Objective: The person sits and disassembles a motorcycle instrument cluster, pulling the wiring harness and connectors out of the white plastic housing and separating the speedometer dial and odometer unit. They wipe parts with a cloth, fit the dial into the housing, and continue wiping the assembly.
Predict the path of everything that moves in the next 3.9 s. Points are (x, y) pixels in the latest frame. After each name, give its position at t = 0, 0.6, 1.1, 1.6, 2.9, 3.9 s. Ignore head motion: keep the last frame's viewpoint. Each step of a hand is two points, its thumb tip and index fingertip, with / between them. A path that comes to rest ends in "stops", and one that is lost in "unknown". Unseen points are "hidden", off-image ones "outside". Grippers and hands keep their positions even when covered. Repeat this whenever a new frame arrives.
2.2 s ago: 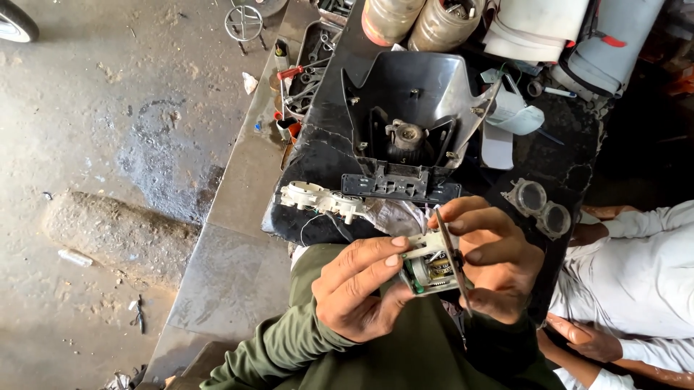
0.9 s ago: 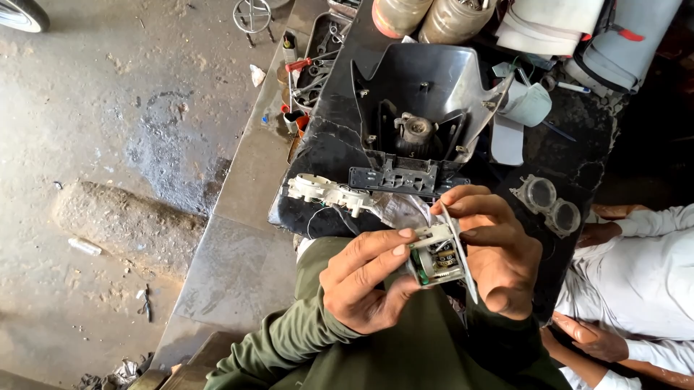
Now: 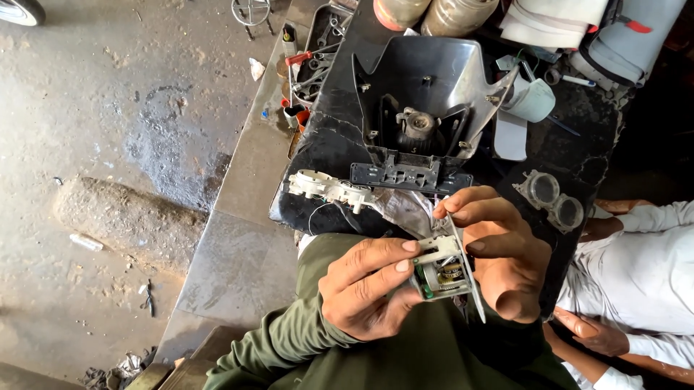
black speedometer dial with odometer unit: (449, 265) (459, 278) (453, 279) (452, 277) (450, 273) (451, 271)
left hand: (431, 292)/(408, 258) (436, 296)/(420, 280) (433, 294)/(414, 278) (432, 293)/(415, 276) (426, 290)/(407, 266) (428, 291)/(410, 264)
right hand: (514, 311)/(466, 247) (519, 312)/(487, 256) (517, 307)/(475, 263) (521, 313)/(478, 277) (502, 295)/(478, 270) (495, 282)/(479, 256)

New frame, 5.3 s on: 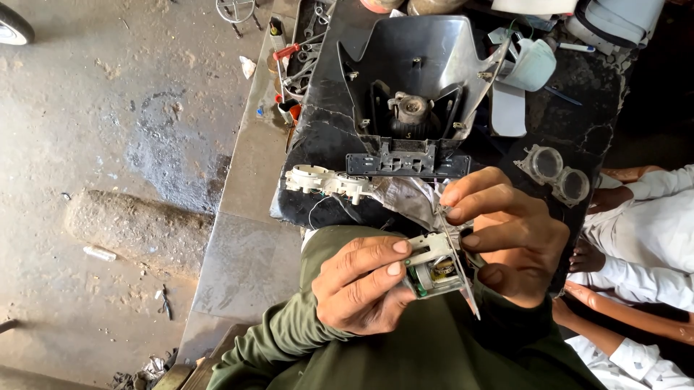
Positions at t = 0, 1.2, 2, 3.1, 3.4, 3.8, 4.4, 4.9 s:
black speedometer dial with odometer unit: (442, 264) (432, 224) (420, 206) (435, 195) (438, 200) (440, 204) (425, 192) (416, 191)
left hand: (421, 285)/(400, 261) (420, 254)/(391, 226) (415, 229)/(382, 204) (430, 231)/(398, 202) (425, 241)/(392, 212) (424, 250)/(390, 212) (398, 216)/(402, 186) (402, 218)/(410, 197)
right hand: (488, 274)/(469, 242) (468, 265)/(461, 159) (425, 243)/(456, 187) (434, 221)/(461, 175) (448, 218)/(449, 154) (446, 229)/(472, 158) (444, 216)/(476, 171) (436, 222)/(483, 180)

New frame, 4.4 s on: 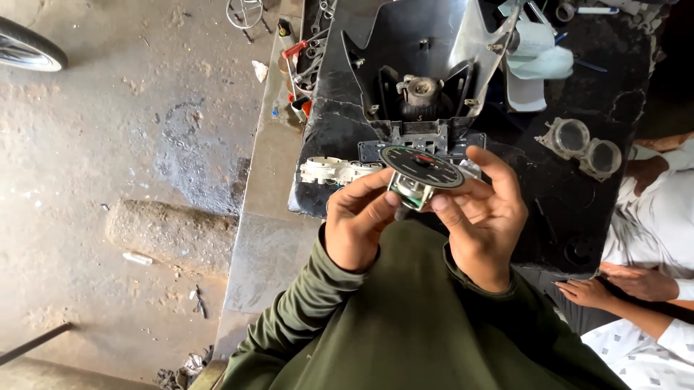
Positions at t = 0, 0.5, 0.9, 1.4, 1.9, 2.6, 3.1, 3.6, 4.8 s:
black speedometer dial with odometer unit: (420, 173) (410, 173) (410, 187) (418, 187) (426, 192) (423, 195) (427, 196) (428, 194) (418, 227)
left hand: (395, 200)/(397, 170) (399, 202)/(407, 181) (380, 210)/(410, 197) (383, 207)/(416, 200) (394, 216)/(424, 205) (400, 223)/(421, 207) (401, 223)/(423, 210) (402, 221)/(426, 207) (410, 242)/(394, 198)
right hand: (439, 196)/(469, 147) (432, 203)/(477, 156) (423, 234)/(493, 219) (411, 235)/(438, 218) (416, 228)/(433, 215) (416, 230)/(435, 221) (421, 232)/(442, 223) (419, 230)/(439, 222) (436, 231)/(450, 204)

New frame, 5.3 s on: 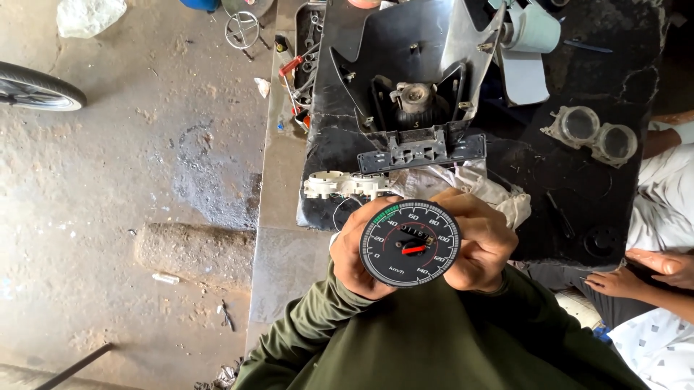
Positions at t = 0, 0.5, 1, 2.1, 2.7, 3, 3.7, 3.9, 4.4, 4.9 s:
black speedometer dial with odometer unit: (410, 243) (411, 242) (412, 241) (394, 188) (386, 183) (424, 175) (442, 202) (448, 207) (415, 190) (406, 201)
white plastic instrument cluster housing: (346, 185) (346, 185) (346, 185) (346, 185) (346, 185) (346, 185) (342, 176) (349, 178) (303, 194) (306, 175)
left hand: (416, 265)/(390, 218) (414, 272)/(388, 225) (412, 272)/(386, 227) (406, 233)/(383, 181) (390, 213)/(374, 177) (371, 261)/(374, 239) (317, 172)/(331, 183) (332, 187)/(329, 182) (286, 202)/(285, 190) (273, 187)/(279, 172)
right hand: (432, 239)/(438, 222) (436, 244)/(441, 228) (438, 238)/(433, 225) (430, 195)/(433, 168) (395, 197)/(390, 173) (434, 195)/(419, 178) (439, 222)/(436, 207) (441, 228)/(437, 213) (414, 210)/(405, 190) (419, 215)/(391, 175)

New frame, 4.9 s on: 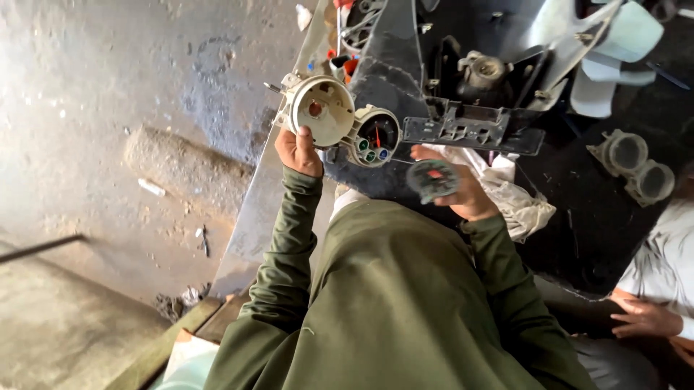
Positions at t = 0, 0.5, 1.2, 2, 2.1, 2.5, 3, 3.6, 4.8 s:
black speedometer dial with odometer unit: (433, 180) (449, 198) (576, 202) (526, 163) (521, 156) (541, 154) (457, 178) (410, 192) (387, 151)
white plastic instrument cluster housing: (345, 122) (277, 81) (254, 78) (424, 163) (429, 168) (429, 165) (448, 244) (360, 155) (344, 202)
left hand: (302, 126)/(309, 113) (257, 87)/(250, 85) (206, 95)/(211, 85) (393, 111)/(408, 119) (402, 113)/(421, 116) (394, 110)/(413, 114) (385, 167)/(436, 171) (310, 88)/(338, 88) (292, 156)/(312, 150)
right hand: (443, 197)/(424, 149) (457, 220)/(445, 196) (570, 229)/(572, 190) (508, 189)/(545, 117) (504, 178)/(539, 113) (525, 178)/(548, 117) (477, 198)/(512, 159) (408, 205)/(416, 167) (379, 163)/(396, 140)

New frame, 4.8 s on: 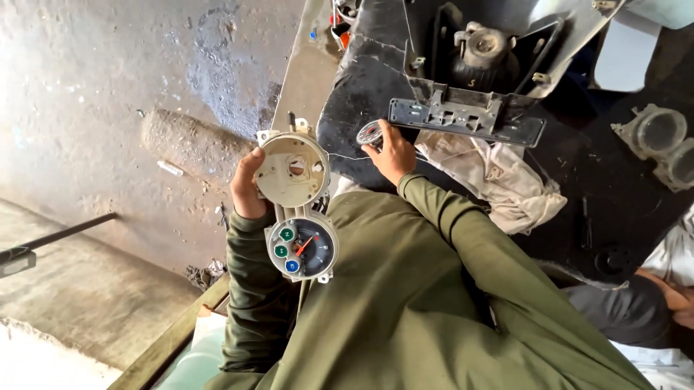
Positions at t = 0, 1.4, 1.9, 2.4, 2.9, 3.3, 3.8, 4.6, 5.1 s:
black speedometer dial with odometer unit: (371, 133) hidden (355, 125) (355, 125) (355, 125) (355, 125) (355, 125) hidden hidden
white plastic instrument cluster housing: (296, 206) (358, 199) (373, 218) (376, 222) (376, 217) (371, 207) (370, 208) (368, 197) (372, 200)
off-white cloth rag: (493, 179) (517, 256) (431, 169) (441, 189) (434, 158) (435, 152) (436, 152) (463, 169) (431, 166)
left hand: (251, 153)/(277, 144) (346, 134)/(372, 142) (415, 156)/(393, 176) (411, 170)/(388, 197) (415, 167)/(391, 186) (404, 143)/(389, 163) (411, 160)/(375, 175) (409, 142)/(374, 155) (424, 157)/(375, 165)
right hand: (362, 147)/(377, 122) (538, 272)/(538, 251) (374, 230)/(398, 183) (405, 230)/(407, 223) (397, 221)/(401, 213) (396, 202)/(400, 184) (381, 212)/(393, 204) (398, 225)/(404, 194) (416, 210)/(418, 200)

